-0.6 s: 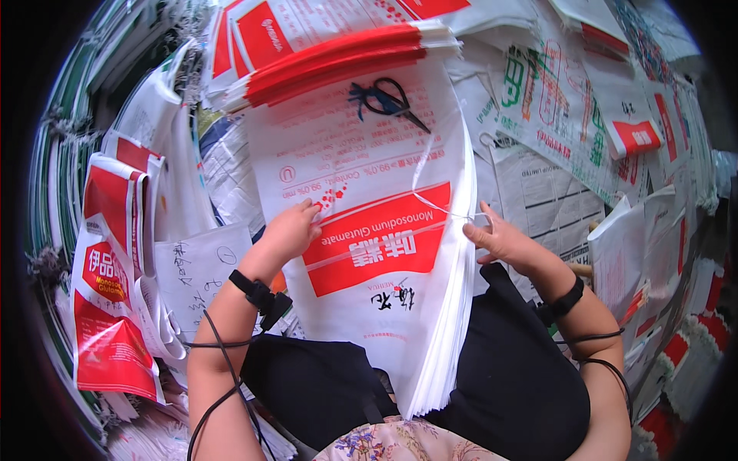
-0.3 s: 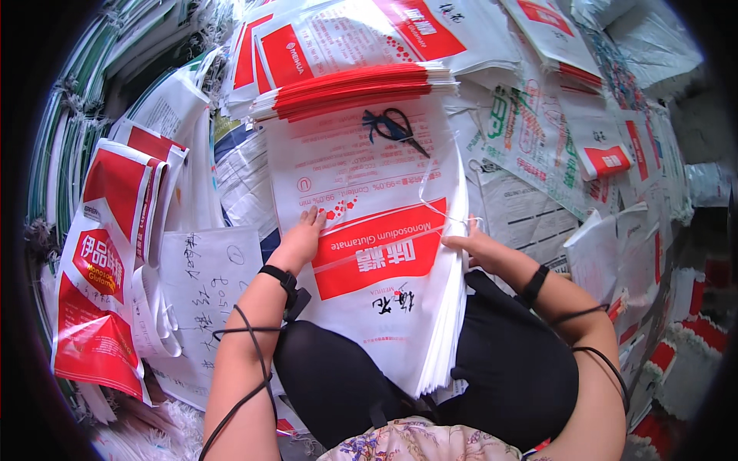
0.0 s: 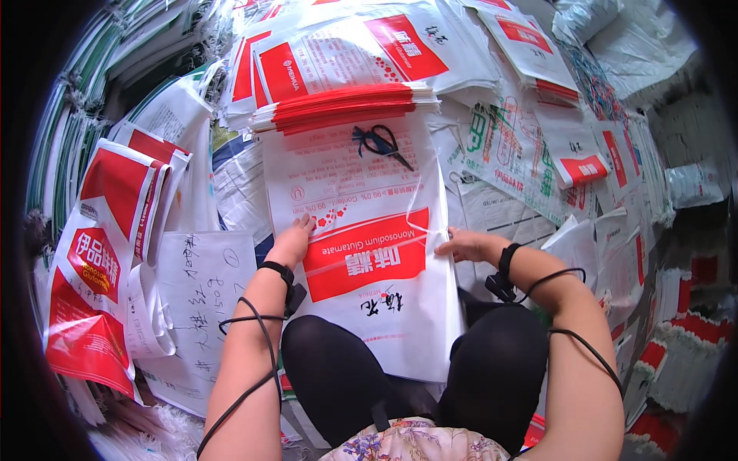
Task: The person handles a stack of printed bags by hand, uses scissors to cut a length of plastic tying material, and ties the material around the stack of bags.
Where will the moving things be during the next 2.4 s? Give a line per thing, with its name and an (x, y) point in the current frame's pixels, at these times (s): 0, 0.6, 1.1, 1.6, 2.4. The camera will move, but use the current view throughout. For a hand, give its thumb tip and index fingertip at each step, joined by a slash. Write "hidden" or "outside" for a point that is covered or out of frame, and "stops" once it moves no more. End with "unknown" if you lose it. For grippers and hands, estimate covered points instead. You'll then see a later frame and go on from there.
left hand: (302, 239)/(312, 219) (294, 245)/(308, 221) (304, 239)/(312, 217) (361, 164)/(359, 155) (353, 241)/(354, 222)
right hand: (435, 251)/(438, 235) (451, 254)/(445, 247) (439, 269)/(430, 242) (456, 253)/(446, 238) (388, 147)/(373, 147)

